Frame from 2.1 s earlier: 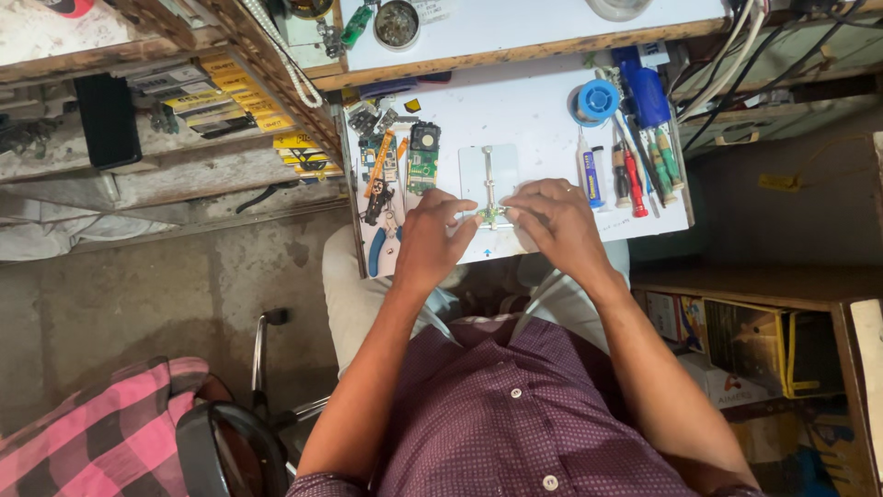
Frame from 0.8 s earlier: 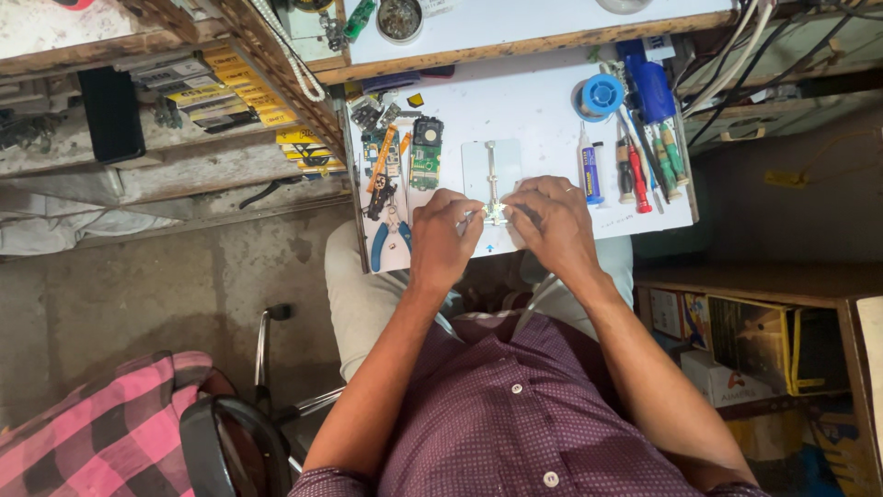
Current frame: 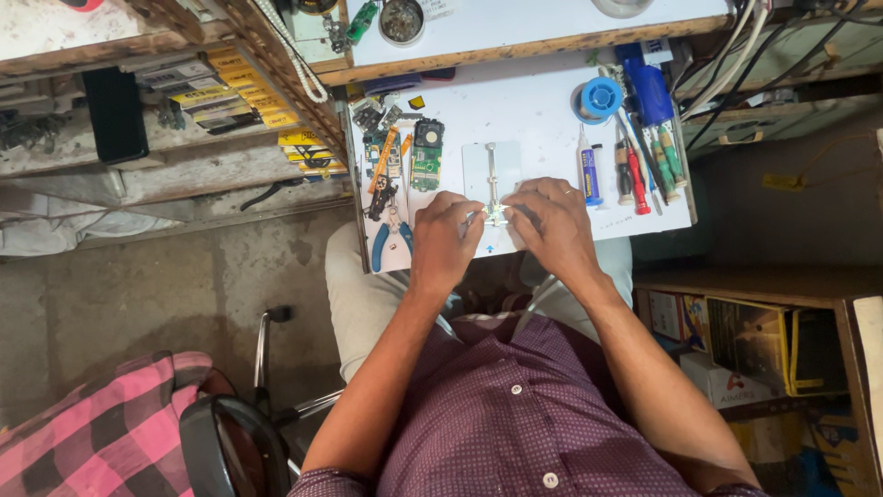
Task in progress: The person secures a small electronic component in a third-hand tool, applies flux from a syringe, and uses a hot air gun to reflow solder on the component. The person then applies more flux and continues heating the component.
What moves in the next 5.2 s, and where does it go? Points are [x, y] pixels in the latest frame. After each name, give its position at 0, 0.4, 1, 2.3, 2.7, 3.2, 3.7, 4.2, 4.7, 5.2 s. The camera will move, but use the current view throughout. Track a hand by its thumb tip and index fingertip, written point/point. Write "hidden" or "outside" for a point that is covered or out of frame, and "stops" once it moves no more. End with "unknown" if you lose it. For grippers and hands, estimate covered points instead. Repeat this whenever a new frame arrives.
flux syringe with blue label: [588, 171] [588, 171] [588, 171] [642, 144] [644, 157] [568, 182] [549, 184] [526, 164] [533, 166] [549, 167]
clear plunger with black tip: [600, 171] [600, 171] [600, 171] [600, 171] [600, 171] [600, 171] [627, 133] [596, 177] [619, 182] [606, 189]
small blue syringe cap: [593, 202] [593, 202] [593, 202] [667, 168] [690, 160] [604, 188] [583, 191] [564, 166] [572, 172] [587, 172]
small green circuit board: [495, 214] [511, 227] [563, 187] [563, 187] [563, 187] hidden hidden hidden hidden hidden
left hand: [483, 213]/[480, 204] [510, 232]/[504, 219] [562, 89]/[547, 56] [567, 143]/[561, 123] [545, 153]/[539, 134] [590, 141]/[591, 149] [578, 129]/[583, 145] [544, 113]/[564, 116] [556, 118]/[563, 120] [582, 120]/[581, 122]
right hand: [510, 209]/[508, 197] [532, 229]/[529, 220] [614, 220]/[609, 210] [701, 126]/[713, 107] [697, 124]/[714, 102] [612, 161]/[627, 146] [674, 120]/[684, 88] [651, 144]/[647, 130] [637, 139]/[623, 143] [611, 148]/[603, 138]

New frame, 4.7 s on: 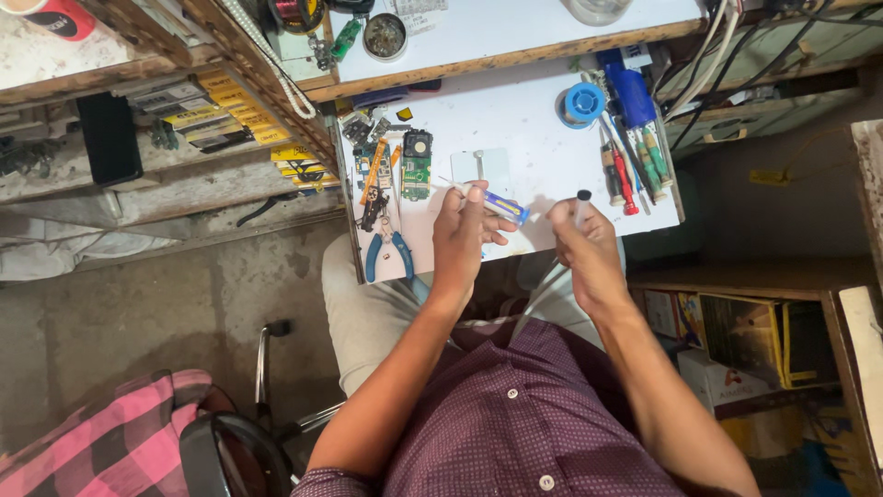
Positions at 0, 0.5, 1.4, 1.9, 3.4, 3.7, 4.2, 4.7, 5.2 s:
flux syringe with blue label: [495, 202] [507, 203] [536, 176] [523, 173] [509, 192] [511, 195] [514, 194] [525, 178] [542, 211]
clear plunger with black tip: [581, 214] [564, 223] [600, 189] [607, 164] [549, 219] [551, 221] [551, 219] [575, 207] [585, 258]
small blue syringe cap: [521, 217] [533, 219] [561, 195] [582, 168] [573, 151] stops
left hand: [474, 191]/[487, 187] [498, 193]/[502, 191] [529, 168]/[529, 169] [506, 159]/[515, 165] [494, 180]/[502, 182] [497, 184]/[507, 186] [498, 184]/[506, 185] [505, 174]/[517, 167] [524, 200]/[536, 198]
right hand: [556, 208]/[546, 209] [532, 217]/[525, 205] [571, 194]/[562, 183] [593, 169]/[588, 157] [537, 224]/[553, 206] [538, 224]/[553, 212] [536, 224]/[553, 211] [624, 201]/[571, 179] [662, 221]/[561, 199]

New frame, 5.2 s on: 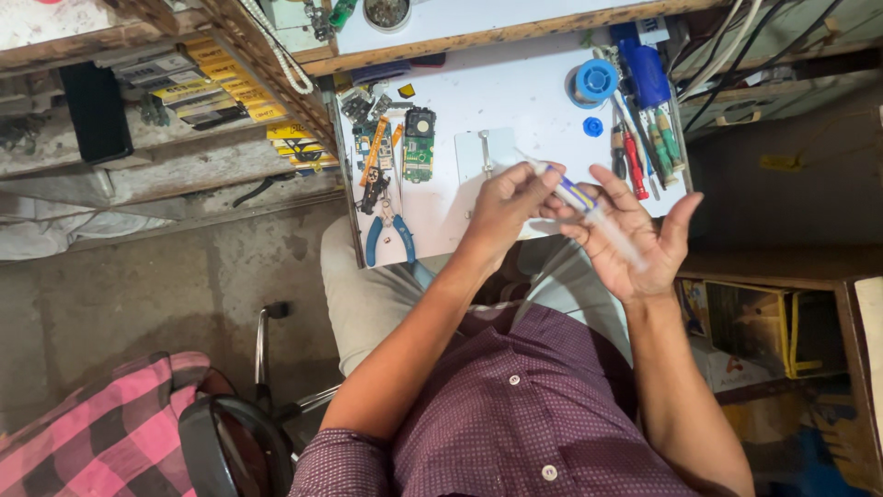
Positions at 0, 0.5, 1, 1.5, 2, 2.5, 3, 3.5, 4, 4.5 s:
flux syringe with blue label: [567, 189] [561, 186] [551, 225] [546, 230] [536, 231] stops
clear plunger with black tip: [617, 239] [616, 227] [604, 269] [593, 270] [580, 268] [577, 268] stops
left hand: [551, 176]/[562, 175] [545, 173]/[554, 180] [544, 217]/[558, 222] [536, 225]/[552, 228] [526, 223]/[542, 224] stops
right hand: [703, 199]/[590, 175] [671, 202]/[588, 194] [632, 250]/[582, 238] [631, 262]/[569, 234] [598, 256]/[558, 238] [588, 253]/[553, 238] [581, 254]/[552, 240] stops

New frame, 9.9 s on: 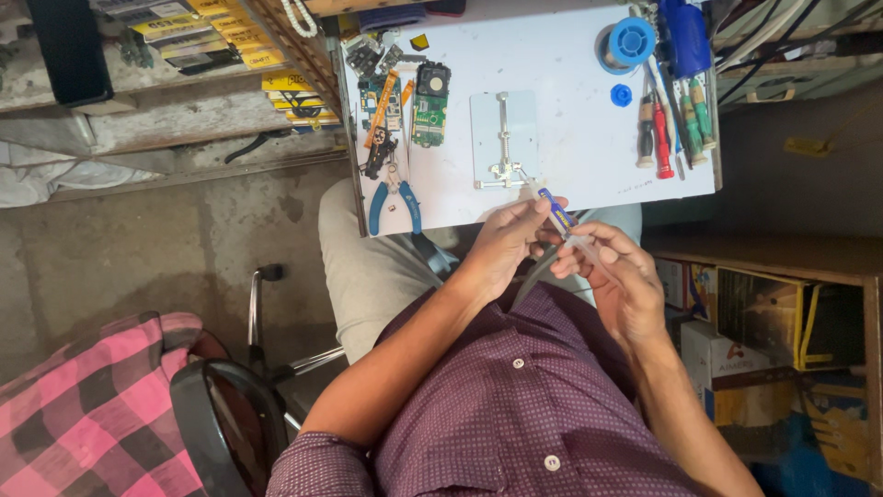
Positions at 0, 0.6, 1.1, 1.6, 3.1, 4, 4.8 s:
flux syringe with blue label: [555, 210] [552, 210] [550, 206] [554, 208] [560, 162] [581, 130] [613, 112]
clear plunger with black tip: [590, 254] [589, 254] [583, 246] [586, 249] [633, 200] [596, 140] [629, 111]
left hand: [542, 202]/[565, 208] [540, 202]/[562, 208] [538, 198]/[559, 204] [542, 202]/[563, 206] [562, 157]/[559, 161] [569, 144]/[568, 143] [464, 176]/[463, 159]
right hand: [607, 250]/[575, 231] [606, 248]/[573, 231] [601, 243]/[570, 226] [605, 253]/[572, 227] [627, 200]/[627, 192] [576, 157]/[595, 121] [623, 120]/[642, 87]

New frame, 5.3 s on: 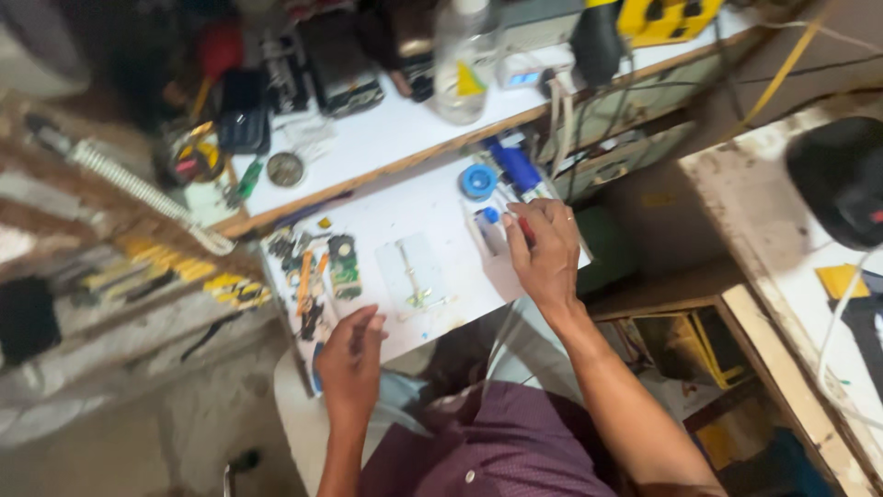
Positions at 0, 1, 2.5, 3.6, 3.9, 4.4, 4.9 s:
black and yellow hot air gun: [597, 34] [597, 34] [597, 34] [648, 99] [693, 157] [600, 332] [528, 334]
left hand: [377, 325]/[374, 310] [373, 334]/[368, 319] [368, 351]/[365, 334] [361, 356]/[360, 342] [396, 347]/[396, 332] [595, 365]/[577, 319] [572, 345]/[552, 330]
right hand: [510, 223]/[515, 205] [679, 37]/outside outside [625, 137]/[649, 113] [657, 211]/[673, 195] [600, 370]/[619, 336] [551, 404]/[559, 395]

